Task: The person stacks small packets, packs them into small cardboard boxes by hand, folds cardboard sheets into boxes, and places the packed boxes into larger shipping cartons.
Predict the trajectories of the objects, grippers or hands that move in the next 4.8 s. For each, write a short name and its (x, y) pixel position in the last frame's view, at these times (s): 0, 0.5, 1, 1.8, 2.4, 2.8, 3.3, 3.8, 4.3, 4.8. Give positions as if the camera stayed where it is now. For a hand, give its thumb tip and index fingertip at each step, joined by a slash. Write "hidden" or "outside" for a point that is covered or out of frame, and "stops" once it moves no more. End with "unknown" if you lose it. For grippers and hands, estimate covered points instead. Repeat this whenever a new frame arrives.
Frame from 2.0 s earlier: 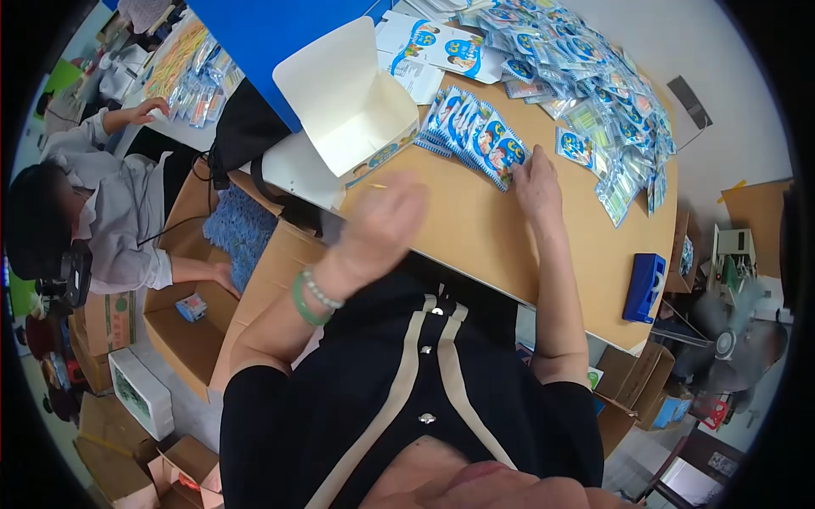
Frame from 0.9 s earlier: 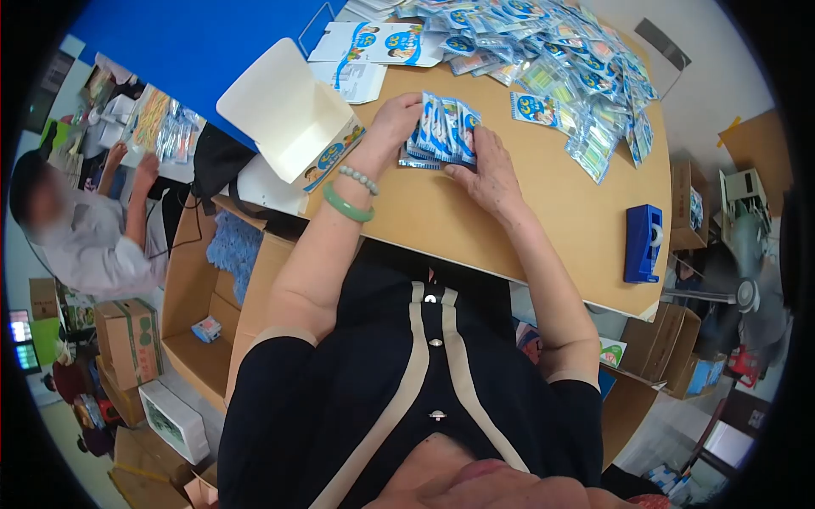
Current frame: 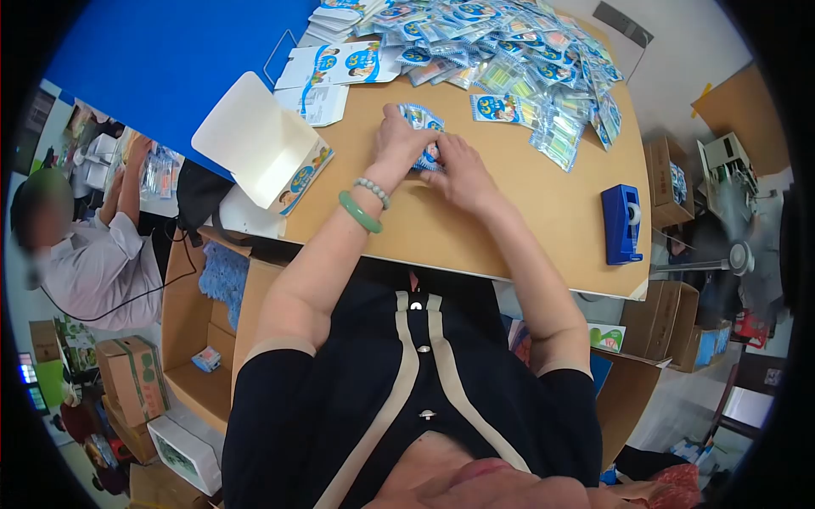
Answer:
stack of blue packets: (423, 134) (426, 138) (431, 140) (431, 146) (434, 145) (440, 147) (440, 151) (443, 148) (380, 152) (267, 142)
small blue packet: (494, 108) (486, 119) (447, 147) hidden hidden hidden hidden hidden hidden hidden
left hand: (438, 135)/(398, 114) (435, 137)/(395, 118) (443, 134)/(402, 118) (440, 137)/(403, 123) (437, 134)/(425, 125) (443, 127)/(437, 127) (435, 113)/(445, 127) (450, 134)/(426, 128) (389, 140)/(376, 134) (264, 126)/(268, 128)
right hand: (435, 167)/(447, 127) (475, 121)/(479, 123) (449, 144)/(441, 149) (458, 139)/(470, 136) (440, 172)/(449, 157) (447, 176)/(457, 150) (450, 179)/(462, 144) (446, 181)/(464, 137) (388, 190)/(399, 130) (277, 158)/(264, 130)

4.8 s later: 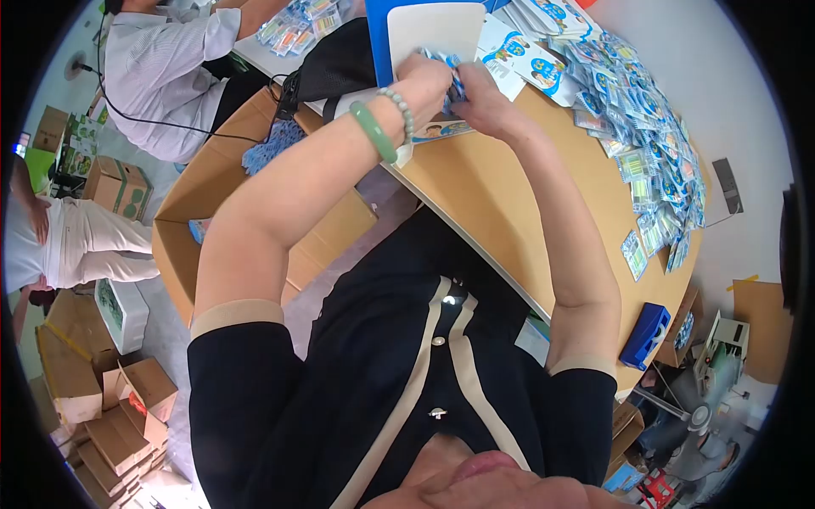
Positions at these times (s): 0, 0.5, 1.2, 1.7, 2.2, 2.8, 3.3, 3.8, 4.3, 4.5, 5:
stack of blue packets: (446, 76) (441, 85) (418, 89) (409, 100) (441, 121) (445, 115) (438, 111) (447, 114) stops
stack of blue packets: hidden hidden hidden hidden hidden hidden hidden hidden (605, 141) (544, 168) (543, 197)
small white open cardboard box: (436, 87) (436, 87) (433, 94) (420, 94) (439, 109) (451, 107) stops
left hand: (448, 61)/(445, 64) (435, 95)/(430, 95) (438, 124)/(434, 123) (374, 71)/(368, 66) (406, 123)/(408, 106) (486, 154)/(499, 129) (490, 140)/(499, 123) (527, 197)/(539, 179) (579, 147)/(585, 146) (550, 162)/(554, 163) (552, 192)/(554, 185)
right hand: (453, 99)/(455, 66) (460, 112)/(461, 96) (447, 112)/(450, 104) (442, 106)/(442, 102) (471, 164)/(463, 143) (690, 234)/(696, 256) (630, 225)/(646, 224) (614, 245)/(633, 232) (589, 237)/(601, 225) (601, 227)/(609, 220) (553, 206)/(562, 194)

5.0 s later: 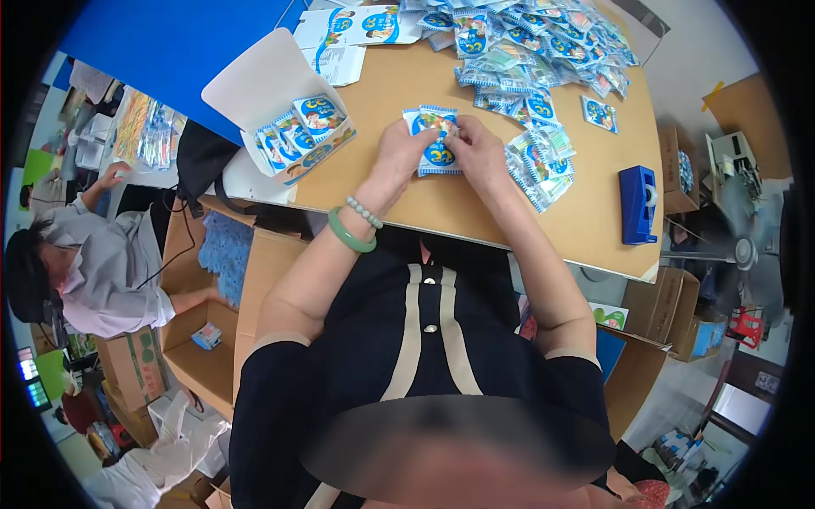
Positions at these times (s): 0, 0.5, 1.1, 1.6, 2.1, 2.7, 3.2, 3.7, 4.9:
stack of blue packets: (434, 140) (419, 136) (418, 143) (418, 149) (425, 146) (426, 147) (421, 148) (428, 145) (436, 153)
left hand: (437, 131)/(439, 122) (418, 128)/(422, 121) unknown
right hand: (451, 142)/(455, 125) (527, 87)/(523, 80) (521, 136)/(524, 124) (483, 159)/(488, 150) (433, 160)/(439, 151) (448, 183)/(442, 155) (495, 130)/(497, 124) (446, 152)/(441, 147) (520, 162)/(528, 160)

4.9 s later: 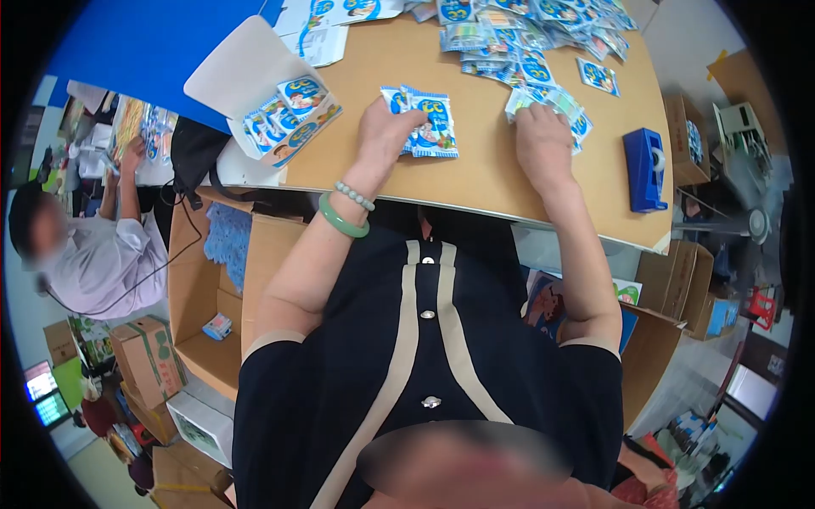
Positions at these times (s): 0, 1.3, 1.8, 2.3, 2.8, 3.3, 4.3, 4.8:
stack of blue packets: (424, 122) (424, 123) (436, 128) (433, 127) (429, 123) (443, 131) (440, 135) (435, 135)
small blue packet: hidden (549, 145) (550, 146) (481, 154) (444, 127) hidden hidden hidden
small blue packet: hidden (561, 108) (561, 108) (561, 108) (561, 108) (566, 103) (452, 140) (448, 135)
small blue packet: hidden (576, 128) (576, 128) (576, 128) (576, 128) (569, 136) (555, 154) (521, 147)
left hand: (422, 114)/(417, 109) (435, 117)/(426, 108) (436, 124)/(427, 109) (437, 124)/(429, 107) (438, 124)/(424, 105) (443, 126)/(431, 104) (440, 131)/(413, 108) (434, 132)/(401, 113)
right hand: (514, 125)/(522, 123) (437, 144)/(451, 106) (543, 162)/(554, 148) (510, 125)/(500, 128) (453, 114)/(459, 111) (559, 118)/(568, 111) (517, 136)/(528, 126) (514, 141)/(525, 132)

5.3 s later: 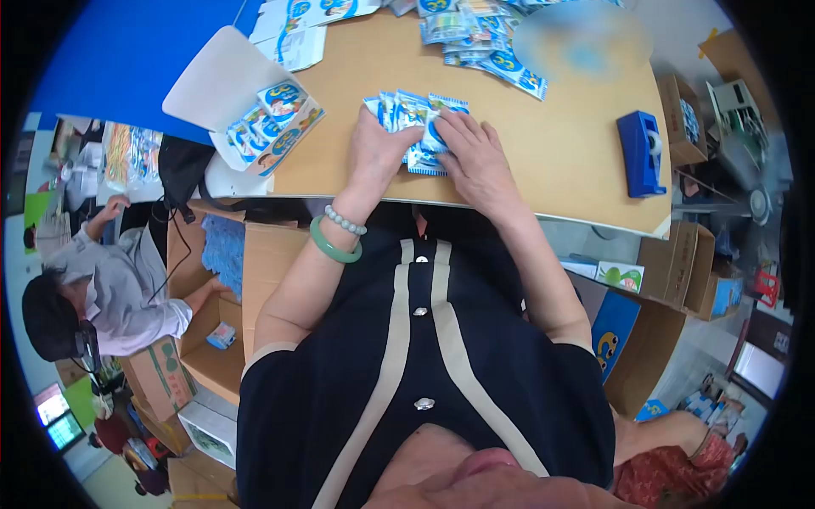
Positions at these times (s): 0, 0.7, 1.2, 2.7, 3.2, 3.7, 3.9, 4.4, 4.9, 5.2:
stack of blue packets: (410, 130) (424, 123) (426, 128) hidden (456, 127) (408, 110) (403, 108) (407, 112) (450, 135) (446, 130)
left hand: (415, 126)/(392, 107) (419, 109)/(414, 107) (417, 120)/(410, 103) (600, 99)/(589, 79) (543, 72)/(529, 51) (449, 77)/(432, 60) (431, 84)/(413, 68) (405, 105)/(387, 88) (455, 131)/(442, 104) (443, 123)/(406, 106)
right hand: (446, 150)/(442, 119) (425, 162)/(436, 125) (431, 165)/(435, 131) (516, 226)/(534, 198) stops

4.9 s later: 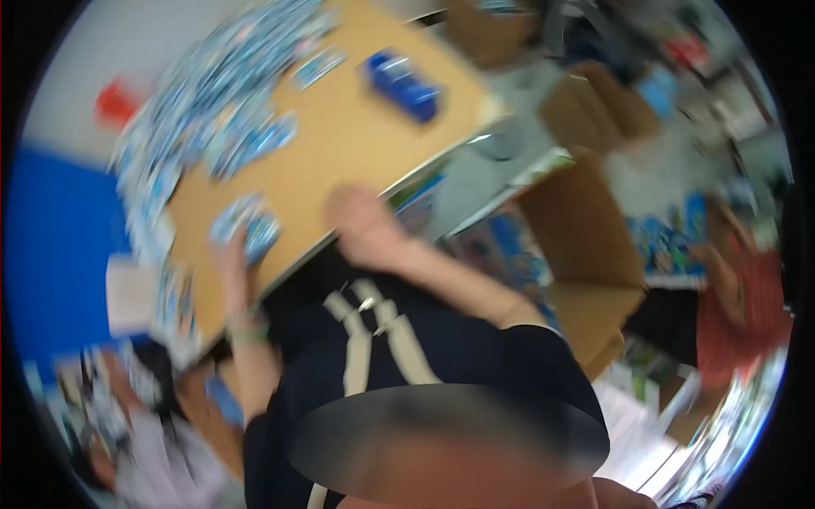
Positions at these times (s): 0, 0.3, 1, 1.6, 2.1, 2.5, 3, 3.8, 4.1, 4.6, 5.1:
stack of blue packets: (247, 228) (243, 227) (229, 239) (237, 231) (230, 233) (237, 229) (238, 230) (238, 229) (239, 228) (240, 227) (239, 234)
small blue packet: (271, 136) (271, 136) (249, 141) (266, 154) (266, 154) (273, 154) (242, 222) hidden hidden hidden hidden
small blue packet: hidden hidden (234, 160) (242, 200) (245, 231) (249, 223) hidden hidden hidden hidden hidden
small blue packet: hidden hidden hidden hidden hidden hidden hidden (259, 129) (278, 108) (252, 216) hidden
left hand: (242, 226)/(231, 214) (245, 222)/(224, 229) (229, 238)/(209, 246) (236, 230)/(217, 238) (235, 225)/(214, 235) (238, 230)/(215, 240) (239, 222)/(217, 237) (240, 228)/(216, 239) unknown
right hand: (348, 235)/(330, 216) (273, 240)/(257, 220) (251, 142)/(242, 124) (253, 207)/(241, 195) (259, 235)/(239, 218) (276, 160)/(279, 150) (244, 221)/(250, 213) (262, 112)/(258, 111) (277, 91)/(273, 91) (253, 215)/(254, 200) (262, 230)/(259, 207)

